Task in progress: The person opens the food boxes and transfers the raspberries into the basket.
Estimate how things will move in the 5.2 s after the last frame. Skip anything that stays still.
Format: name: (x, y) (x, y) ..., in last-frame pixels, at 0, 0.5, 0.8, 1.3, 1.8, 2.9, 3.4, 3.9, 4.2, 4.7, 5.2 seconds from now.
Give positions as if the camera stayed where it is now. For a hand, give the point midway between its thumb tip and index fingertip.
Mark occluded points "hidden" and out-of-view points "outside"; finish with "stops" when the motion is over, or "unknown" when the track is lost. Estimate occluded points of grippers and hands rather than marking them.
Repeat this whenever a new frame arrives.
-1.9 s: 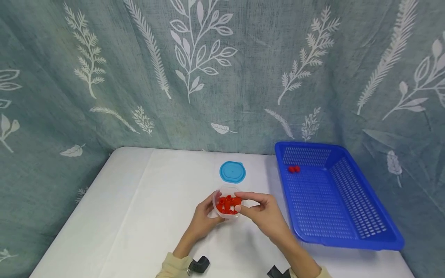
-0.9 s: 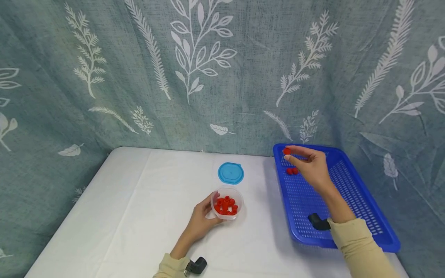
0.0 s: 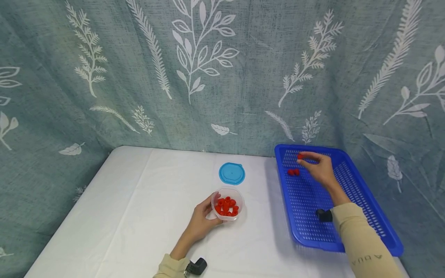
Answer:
red raspberry: (300, 157) (306, 165) (306, 172) (304, 174) stops
right hand: (301, 157) (307, 166) (307, 171) (305, 173) (305, 174) (305, 160) (286, 147) (248, 177) (235, 196) (232, 202) (232, 207)

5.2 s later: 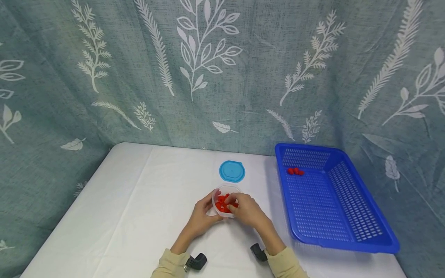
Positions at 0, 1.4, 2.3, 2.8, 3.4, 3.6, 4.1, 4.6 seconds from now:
red raspberry: hidden (230, 205) (239, 194) (272, 179) (308, 155) (313, 150) (318, 147) (319, 151)
right hand: (232, 204) (235, 199) (243, 190) (274, 174) (309, 152) (315, 147) (320, 145) (320, 148)

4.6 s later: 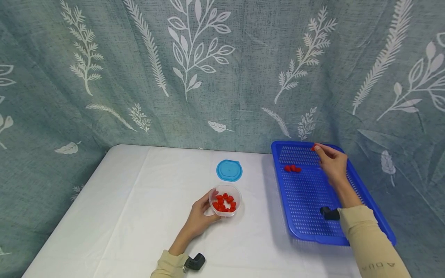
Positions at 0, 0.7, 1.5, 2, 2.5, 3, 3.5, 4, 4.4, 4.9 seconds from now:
red raspberry: (314, 148) (311, 161) (304, 169) stops
right hand: (316, 145) (313, 158) (306, 168) (306, 167) (306, 155) (291, 145) (260, 166) (234, 191) (231, 197) (226, 204)

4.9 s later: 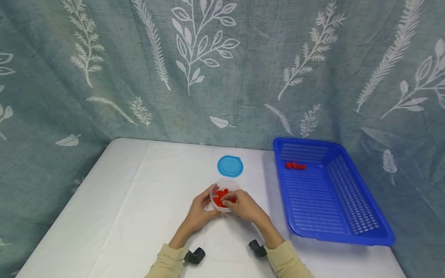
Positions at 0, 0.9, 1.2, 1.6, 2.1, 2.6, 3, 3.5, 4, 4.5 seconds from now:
red raspberry: hidden hidden hidden hidden (230, 198) (234, 196) (245, 194) (262, 188) (303, 158) (311, 153)
right hand: (227, 200) (227, 202) (228, 202) (227, 202) (230, 196) (237, 192) (247, 191) (264, 185) (304, 155) (311, 150)

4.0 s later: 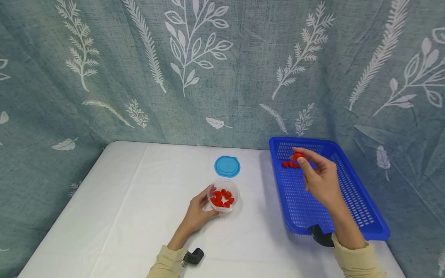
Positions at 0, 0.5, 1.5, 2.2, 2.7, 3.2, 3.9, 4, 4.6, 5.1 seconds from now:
red raspberry: (298, 156) (306, 151) (306, 162) (305, 164) (307, 165) (305, 164) (301, 163) stops
right hand: (298, 154) (306, 148) (306, 162) (304, 164) (305, 165) (302, 156) (260, 173) (249, 182) (231, 198) (230, 203)

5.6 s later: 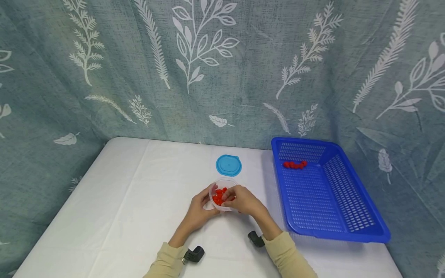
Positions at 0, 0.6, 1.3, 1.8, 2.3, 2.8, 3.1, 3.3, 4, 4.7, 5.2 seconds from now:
red raspberry: hidden hidden hidden hidden hidden (229, 197) (232, 193) (242, 188) (287, 150) (309, 147) (312, 158)
right hand: (228, 201) (228, 196) (226, 200) (226, 200) (228, 196) (231, 194) (237, 189) (245, 184) (288, 148) (313, 144) (314, 157)

